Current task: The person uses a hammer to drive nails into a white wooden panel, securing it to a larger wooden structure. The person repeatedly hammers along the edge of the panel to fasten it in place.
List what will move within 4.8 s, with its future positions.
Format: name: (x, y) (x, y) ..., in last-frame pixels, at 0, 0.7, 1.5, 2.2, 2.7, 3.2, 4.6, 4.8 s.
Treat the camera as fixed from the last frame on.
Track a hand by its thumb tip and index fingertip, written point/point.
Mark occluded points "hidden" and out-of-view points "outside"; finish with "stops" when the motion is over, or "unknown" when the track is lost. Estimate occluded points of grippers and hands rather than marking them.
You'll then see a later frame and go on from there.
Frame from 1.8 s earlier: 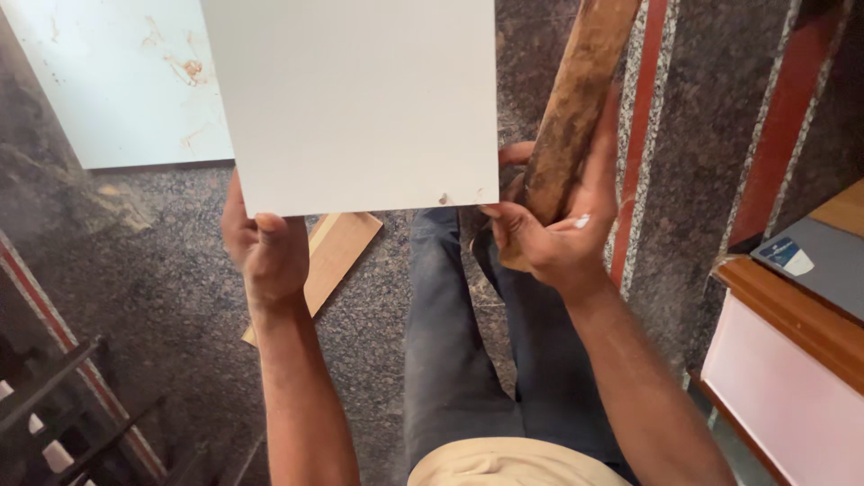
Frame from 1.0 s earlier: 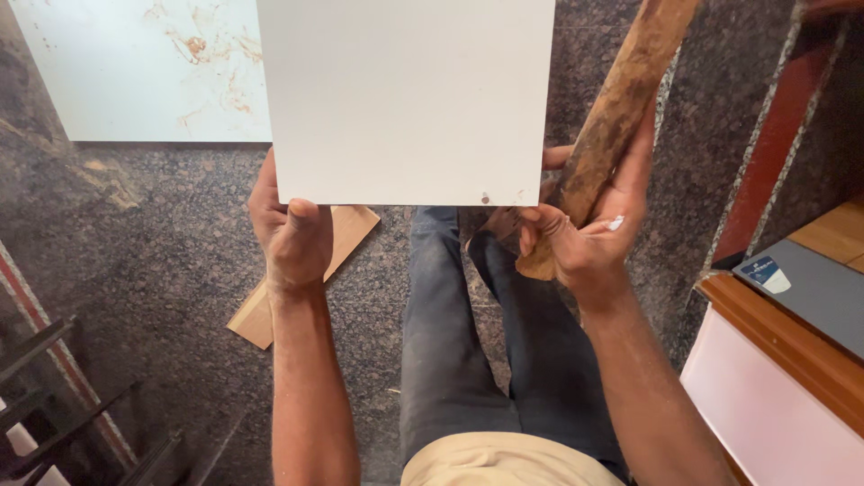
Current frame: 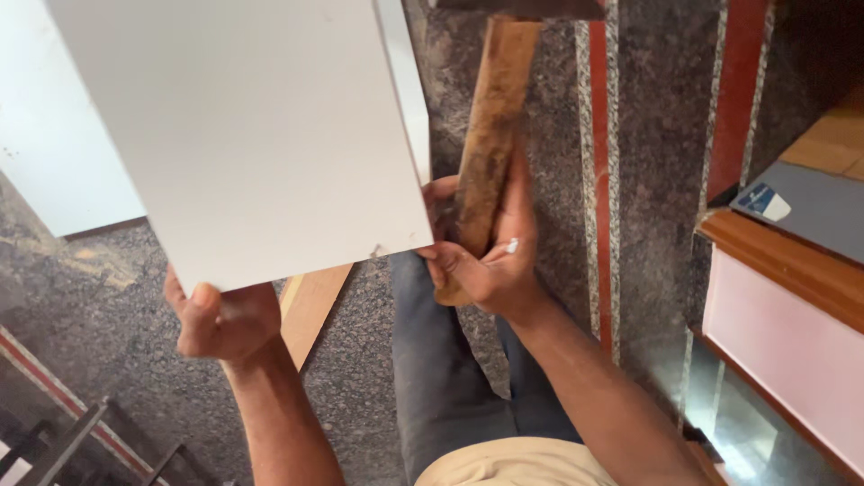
wooden-handled hammer: (493, 121) (496, 126) (498, 129) (495, 132) (526, 133) (573, 270) (459, 159) (464, 156)
long white wooden panel: (250, 128) (259, 124) (265, 128) (261, 128) (264, 130) (268, 148) (277, 176) (279, 176)
left hand: (236, 279)/(228, 305) (210, 287)/(241, 273) (215, 284)/(244, 287) (226, 286)/(250, 291) (213, 284)/(236, 267) (215, 303)/(239, 251) (228, 291)/(242, 250) (229, 293)/(245, 251)
right hand: (431, 242)/(510, 129) (435, 235)/(512, 130) (433, 236)/(508, 129) (429, 238)/(502, 131) (459, 232)/(528, 132) (536, 343)/(590, 258) (413, 257)/(464, 167) (419, 257)/(476, 161)

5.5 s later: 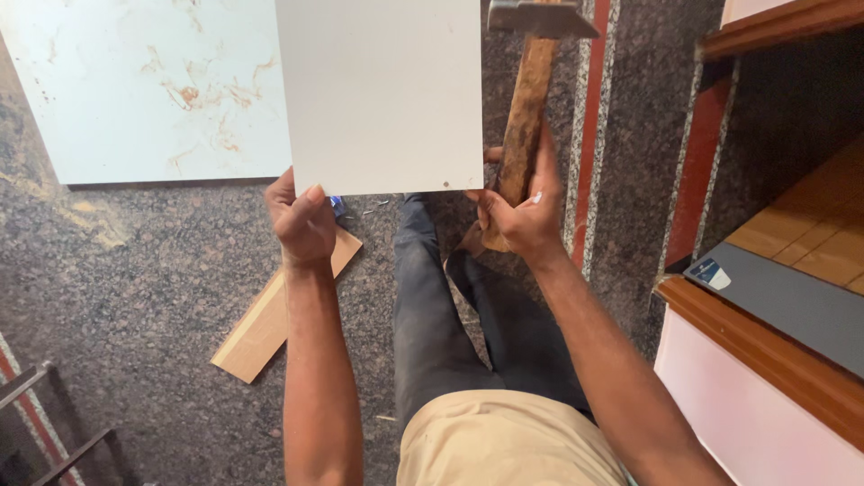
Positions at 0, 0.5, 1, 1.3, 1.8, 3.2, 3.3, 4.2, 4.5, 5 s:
wooden-handled hammer: (527, 108) (550, 122) (557, 179) (565, 184) (552, 138) (527, 242) (518, 240) (473, 234) (509, 280) (516, 218)
long white wooden panel: (383, 92) (378, 35) (390, 14) outside outside (358, 4) (354, 1) outside outside outside
left hand: (315, 192)/(327, 159) (308, 183)/(324, 154) (319, 174)/(335, 153) (317, 176)/(336, 164) (326, 179)/(342, 156) (318, 170)/(333, 158) (315, 172)/(332, 164) stops
right hand: (475, 188)/(535, 111) (493, 195)/(553, 124) (535, 237)/(560, 184) (538, 232)/(569, 180) (519, 197)/(562, 137) (524, 308)/(554, 247) (518, 306)/(542, 245) (505, 297)/(492, 246) (511, 335)/(530, 330) (517, 285)/(540, 221)

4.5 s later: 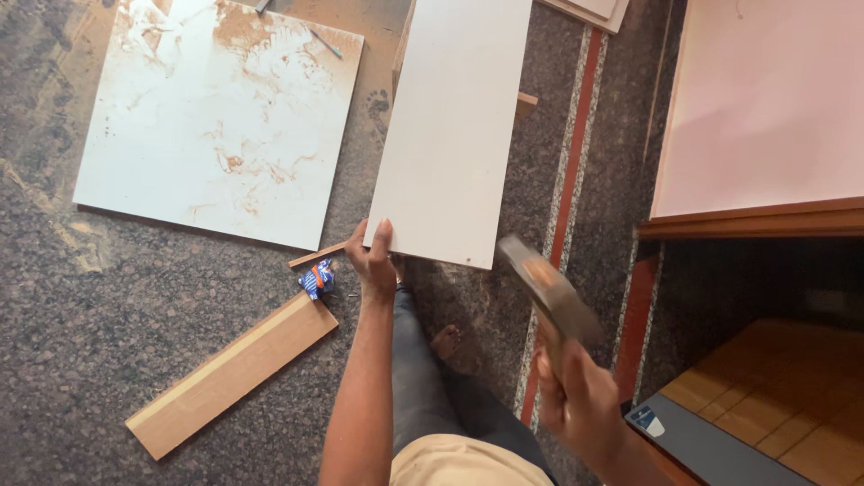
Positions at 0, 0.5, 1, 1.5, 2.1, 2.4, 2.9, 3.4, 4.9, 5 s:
wooden-handled hammer: (551, 311) (541, 284) (569, 305) (572, 314) (517, 322) (513, 273) (545, 297) (523, 300) (524, 296) (535, 288)
long white wooden panel: (454, 121) (448, 121) (459, 116) (465, 101) (478, 99) (478, 102) (470, 107) (468, 110) (475, 101) (477, 99)
left hand: (383, 224)/(391, 224) (380, 223)/(389, 227) (404, 240)/(340, 193) (443, 247)/(466, 221) (458, 269)/(479, 214) (458, 272)/(477, 218) (452, 281)/(462, 213) (455, 278)/(459, 201) (439, 247)/(463, 205) (435, 249)/(462, 207)
right hand: (537, 365)/(574, 337) (532, 340)/(561, 287) (553, 347)/(590, 303) (561, 354)/(589, 318) (503, 350)/(520, 314) (478, 297)/(517, 269) (521, 337)/(557, 297) (526, 351)/(542, 307) (529, 351)/(539, 305) (539, 344)/(548, 292)

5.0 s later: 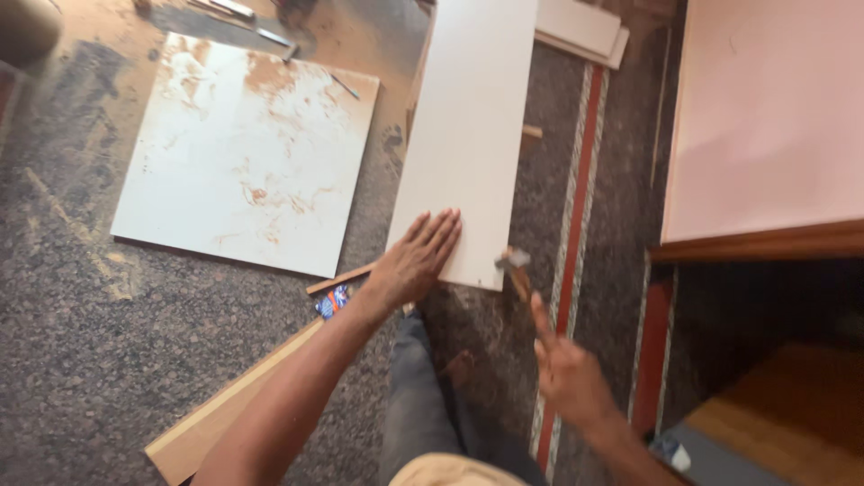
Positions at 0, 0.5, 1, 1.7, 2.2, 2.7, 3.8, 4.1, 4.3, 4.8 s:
wooden-handled hammer: (525, 293) (512, 310) (525, 296) (611, 293) (573, 276) (582, 310) (530, 347) (507, 310) (686, 333) (591, 266)
long white wooden panel: (466, 124) (468, 125) (470, 115) (461, 116) (468, 120) (463, 123) (457, 137) (459, 134) (463, 133) (461, 104)
left hand: (431, 260)/(455, 221) (430, 262)/(457, 224) (430, 259)/(451, 217) (441, 269)/(448, 214) (440, 258)/(458, 212) (415, 212)/(391, 223) (427, 243)/(402, 189) (433, 265)/(430, 212) (431, 266)/(425, 216) (438, 266)/(427, 211)
right hand: (532, 348)/(537, 296) (526, 366)/(528, 311) (539, 356)/(538, 301) (577, 357)/(585, 319) (561, 329)/(594, 277) (567, 352)/(605, 300) (533, 385)/(539, 379) (510, 346)/(524, 347) (594, 367)/(582, 367) (565, 325)/(573, 329)

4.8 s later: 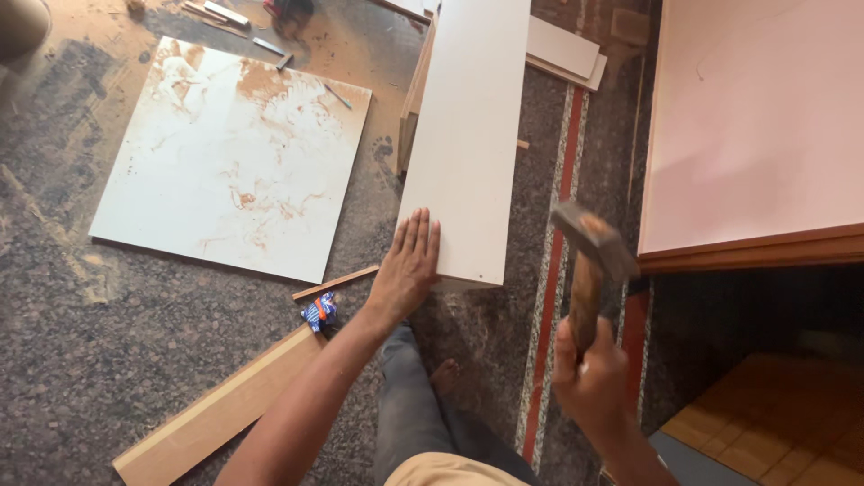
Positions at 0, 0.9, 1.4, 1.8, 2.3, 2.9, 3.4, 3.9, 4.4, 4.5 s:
wooden-handled hammer: (587, 277) (589, 352) (521, 359) (531, 353) (513, 350) (576, 383) (499, 355) (514, 366) (525, 365) (526, 363)
long white wooden panel: (468, 124) (461, 129) (456, 166) (454, 164) (451, 172) (454, 165) (454, 130) stops
left hand: (439, 274)/(431, 221) (443, 92)/(415, 112) (448, 85)/(424, 119) (445, 91)/(422, 121) (444, 95)/(421, 121) (440, 90)/(420, 120) (437, 102)/(408, 128) (435, 99)/(414, 123) (435, 104)/(412, 126) (434, 106)/(412, 127)
right hand: (563, 331)/(569, 336) (566, 382)/(559, 399) (517, 389)/(529, 383) (525, 386)/(530, 380) (512, 387)/(526, 377) (544, 392)/(542, 393) (501, 392)/(509, 385) (511, 401)/(523, 398) (519, 401)/(532, 394) (522, 399)/(543, 387)

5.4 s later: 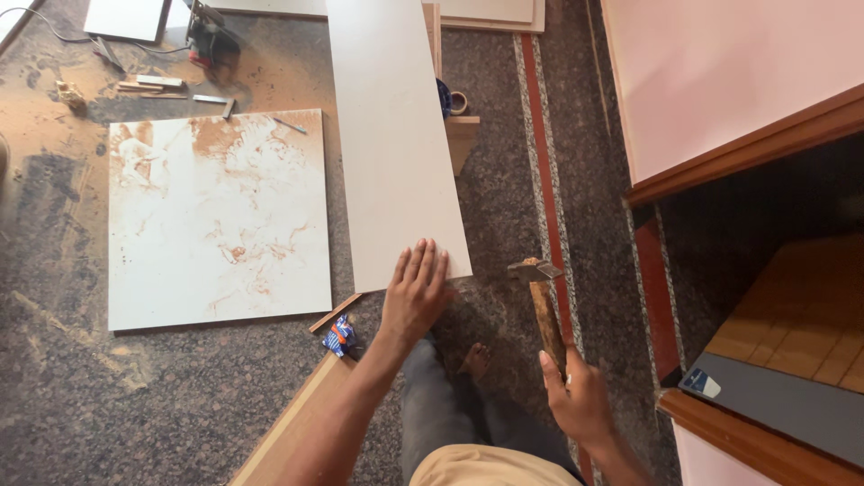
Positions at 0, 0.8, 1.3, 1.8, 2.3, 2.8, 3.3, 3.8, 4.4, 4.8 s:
wooden-handled hammer: (547, 317) (552, 339) (512, 322) (548, 338) (476, 381) hidden hidden hidden (488, 422) (436, 371)
left hand: (454, 289)/(442, 250) (403, 264)/(383, 229) (367, 242)/(352, 251) (325, 321)/(342, 326) outside/(334, 480) (328, 369)/(332, 377) (368, 322)/(367, 323) (340, 386)/(341, 378) (272, 334)/(287, 326) (300, 257)/(315, 260)
right hand: (542, 356)/(545, 359) (544, 362)/(534, 355) (506, 333)/(497, 338) (542, 348)/(534, 350) (474, 394)/(479, 398) (407, 353)/(416, 352) (405, 341)/(413, 339) (391, 379)/(399, 373) (462, 428)/(467, 412) (467, 401)/(465, 376)

